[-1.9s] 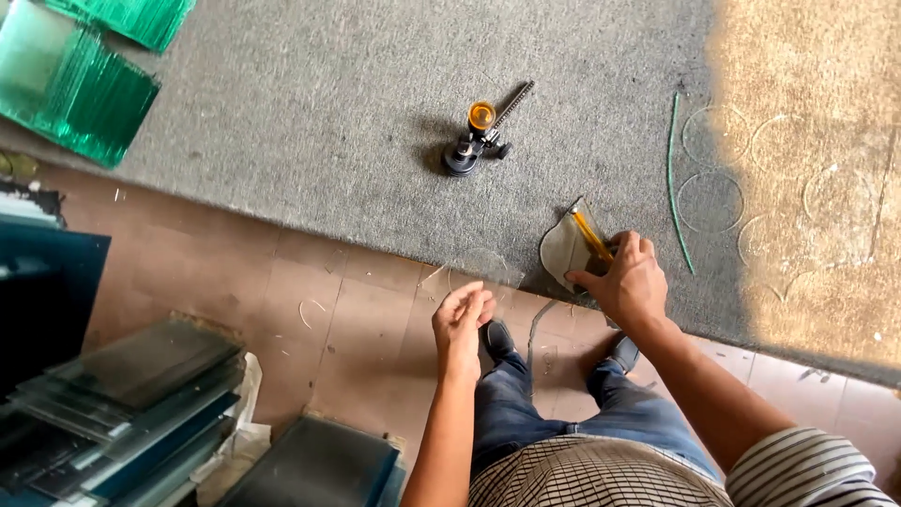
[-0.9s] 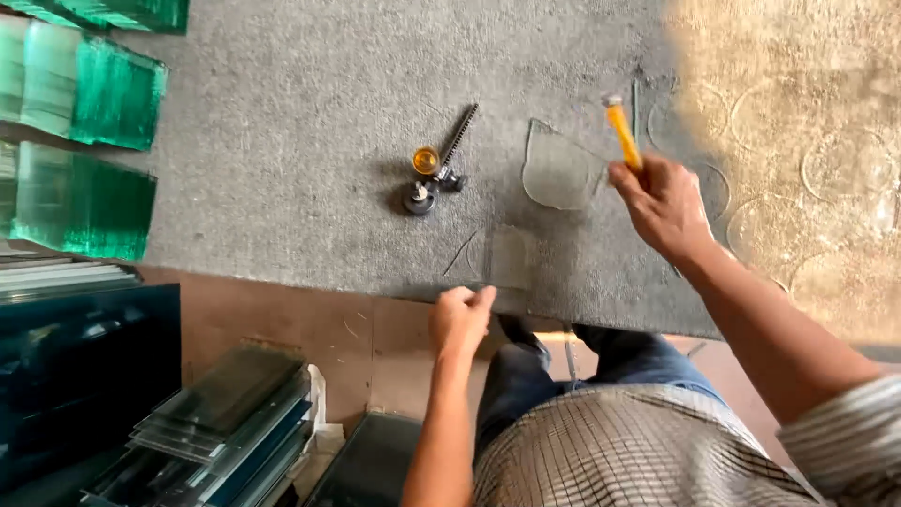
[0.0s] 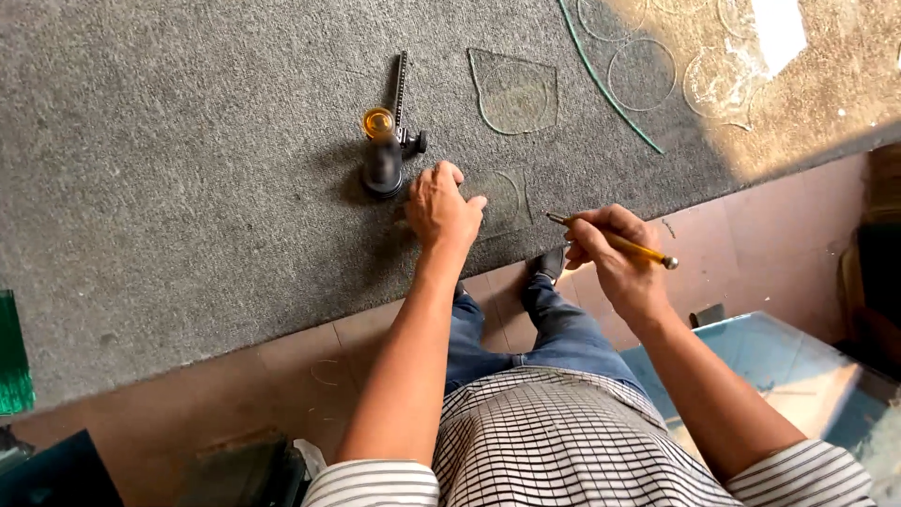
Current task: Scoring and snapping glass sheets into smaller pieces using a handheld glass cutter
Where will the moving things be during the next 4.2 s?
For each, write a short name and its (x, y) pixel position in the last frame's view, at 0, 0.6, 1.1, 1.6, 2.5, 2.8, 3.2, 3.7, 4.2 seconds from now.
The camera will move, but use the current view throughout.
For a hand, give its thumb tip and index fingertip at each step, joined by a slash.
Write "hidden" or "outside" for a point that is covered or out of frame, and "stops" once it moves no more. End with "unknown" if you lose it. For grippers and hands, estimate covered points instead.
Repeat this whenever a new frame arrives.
yellow-handled glass cutter: (614, 239) (597, 243) (571, 256) (567, 278) (783, 359) (788, 369) (782, 362) (778, 368) (792, 362)
clear glass piece with scored circle: (496, 204) (494, 206) (493, 204) (501, 212) (622, 307) (691, 322) (714, 323) (713, 326) (706, 287)
left hand: (479, 199)/(459, 182) (481, 197)/(459, 183) (481, 195)/(459, 183) (487, 205)/(462, 190) (638, 268)/(627, 267) (691, 298)/(685, 301) (713, 301)/(707, 305) (715, 303)/(709, 305) (685, 287)/(666, 270)
right hand: (578, 222)/(574, 221) (560, 221)/(567, 225) (542, 234)/(554, 237) (541, 257)/(559, 265) (789, 371)/(759, 349) (815, 361)/(791, 353) (828, 362)/(797, 354) (823, 361)/(796, 353) (834, 363)/(810, 355)

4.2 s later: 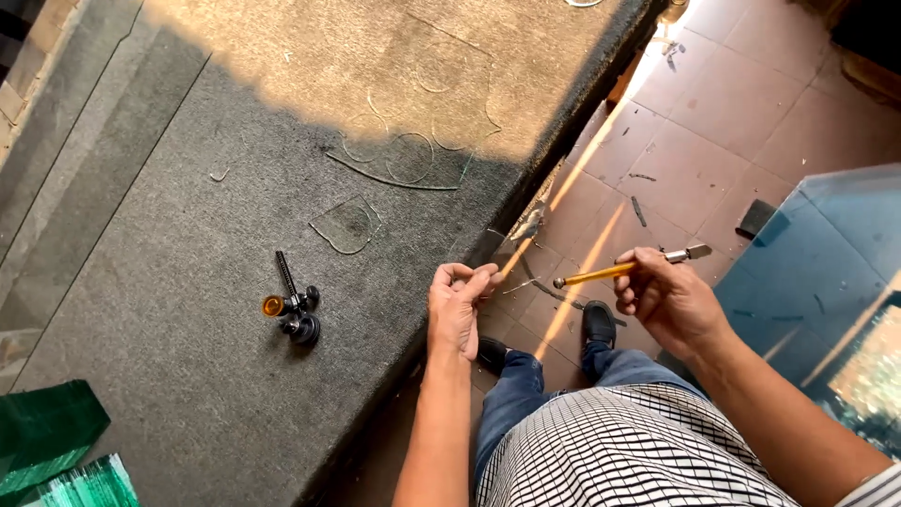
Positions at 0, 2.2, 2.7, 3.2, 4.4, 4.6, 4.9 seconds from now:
yellow-handled glass cutter: (629, 268) (431, 29) outside outside hidden hidden hidden
dark-handled glass pliers: hidden outside hidden hidden (449, 329) stops
clear glass piece with scored circle: (508, 263) hidden hidden (357, 275) (415, 295) stops
right hand: (640, 251)/(620, 257) (442, 25)/(435, 14) outside (508, 34)/(507, 37) (496, 352)/(492, 349) stops

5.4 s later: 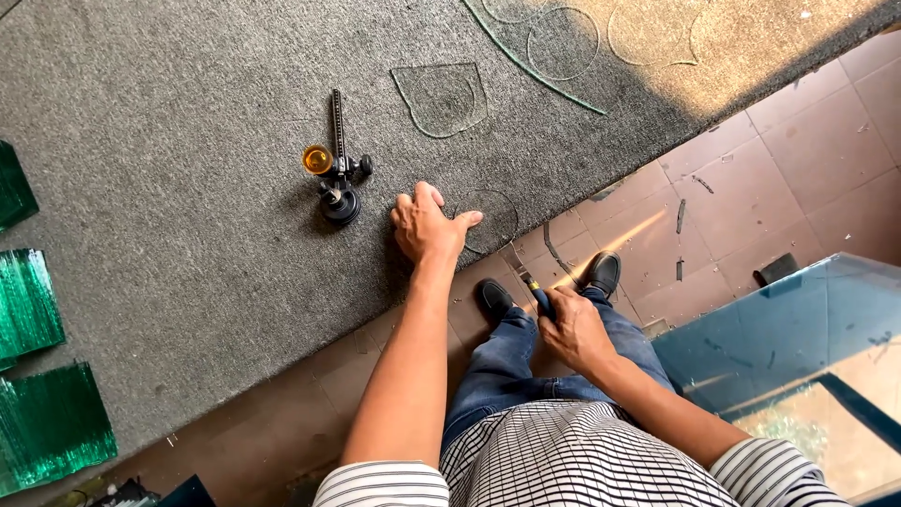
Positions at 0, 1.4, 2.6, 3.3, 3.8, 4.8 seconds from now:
dark-handled glass pliers: (535, 289) (545, 285) (541, 280) (549, 281) (550, 278) (570, 288)
right hand: (545, 318)/(545, 315) (556, 314)/(551, 309) (560, 311)/(554, 301) (561, 304)/(557, 294) (557, 301)/(556, 293) (585, 323)/(585, 313)

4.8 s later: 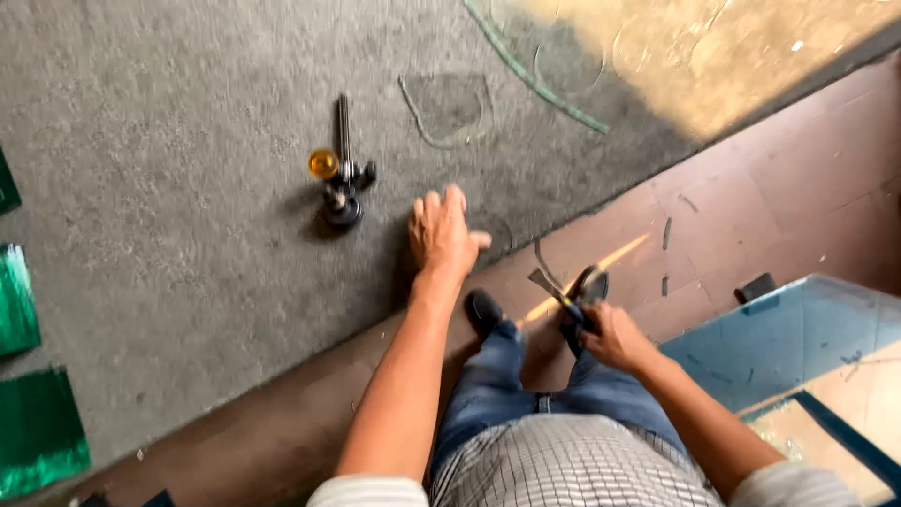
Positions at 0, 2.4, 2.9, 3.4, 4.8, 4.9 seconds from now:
yellow-handled glass cutter: hidden outside outside (607, 134) (532, 225) (531, 227)
dark-handled glass pliers: (567, 303) outside outside stops
clear glass piece with scored circle: (487, 234) outside stops
clear glass piece with pointed corner: (449, 108) (461, 85) (473, 191) (464, 190) (456, 197) (456, 197)
left hand: (488, 244)/(460, 213) (454, 118)/(426, 137) (459, 192)/(457, 192) (442, 193)/(417, 190) (453, 194)/(427, 185) (453, 194)/(427, 186)
right hand: (582, 338)/(582, 328) outside outside (579, 152)/(577, 150) (505, 229)/(511, 222) (506, 229)/(512, 224)

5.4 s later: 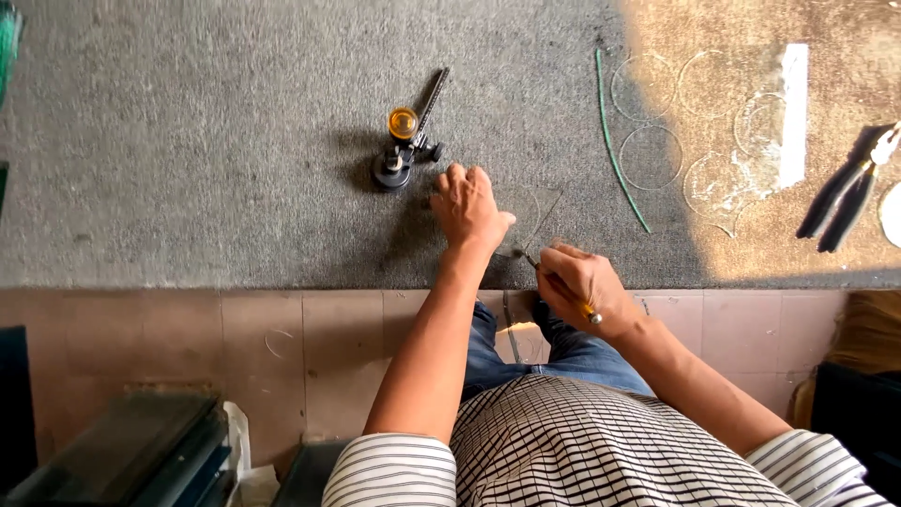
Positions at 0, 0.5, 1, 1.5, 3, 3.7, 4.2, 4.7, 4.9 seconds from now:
yellow-handled glass cutter: (563, 289) (674, 327) (708, 398) (673, 400) (663, 385) (647, 366) (633, 364) (586, 343) (524, 198)
clear glass piece with pointed corner: (520, 217) (525, 240) (595, 331) (630, 354) (579, 357) (562, 346) (522, 317) (459, 283) (440, 288)
left hand: (509, 216)/(482, 185) (526, 244)/(513, 241) (594, 355)/(576, 348) (627, 377)/(608, 371) (580, 370)/(575, 361) (562, 361)/(558, 355) (508, 323)/(514, 323) (451, 300)/(454, 289) (429, 296)/(420, 287)
right hand: (536, 279)/(547, 280) (657, 341)/(648, 326) (756, 405)/(722, 398) (731, 424)/(707, 407) (719, 407)/(695, 396) (702, 383)/(678, 375) (696, 373)/(654, 374) (595, 306)/(583, 324) (538, 223)/(534, 193)

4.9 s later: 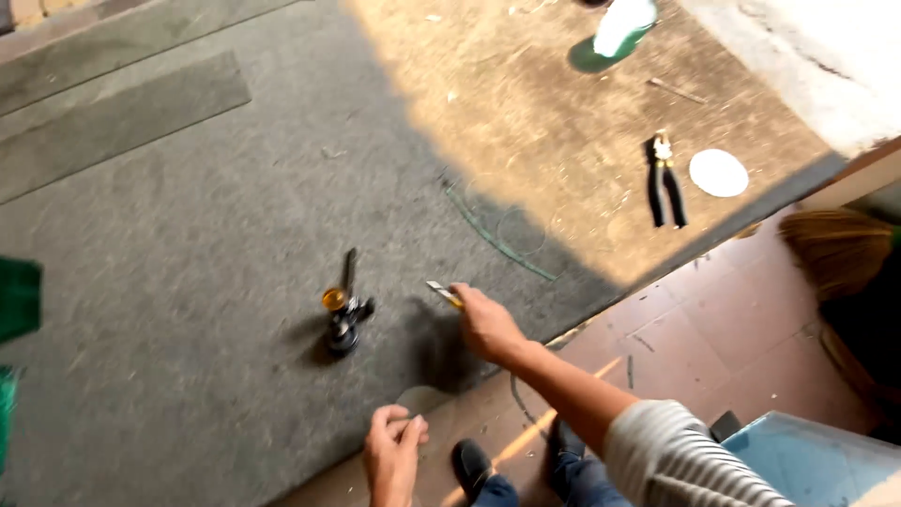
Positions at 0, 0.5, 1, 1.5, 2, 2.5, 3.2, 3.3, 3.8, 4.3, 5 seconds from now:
yellow-handled glass cutter: (456, 301) (443, 284) stops
dark-handled glass pliers: (664, 177) (664, 177) (661, 190) (523, 448) (515, 423) (513, 423) (509, 421) (508, 421) (521, 433) (537, 459) (792, 289)
clear glass piece with pointed corner: (424, 407) (447, 364) (447, 361) (452, 368) (456, 366) (456, 366) (455, 364) (455, 365) (455, 365) (454, 392) (596, 294)
left hand: (418, 419)/(408, 415) (443, 357)/(437, 353) (448, 361)/(420, 349) (449, 367)/(425, 350) (451, 363)/(427, 347) (450, 363)/(426, 347) (450, 362)/(426, 346) (450, 362)/(426, 347) (450, 363)/(427, 346) (456, 379)/(432, 357) (596, 285)/(593, 278)
right hand: (468, 313)/(453, 294) (644, 204)/(661, 206) (672, 248)/(662, 253) (553, 497)/(535, 477) (524, 468)/(516, 452) (523, 468)/(514, 457) (523, 463)/(514, 454) (523, 463)/(513, 454) (543, 481)/(538, 468) (553, 500)/(539, 474) (745, 345)/(733, 335)

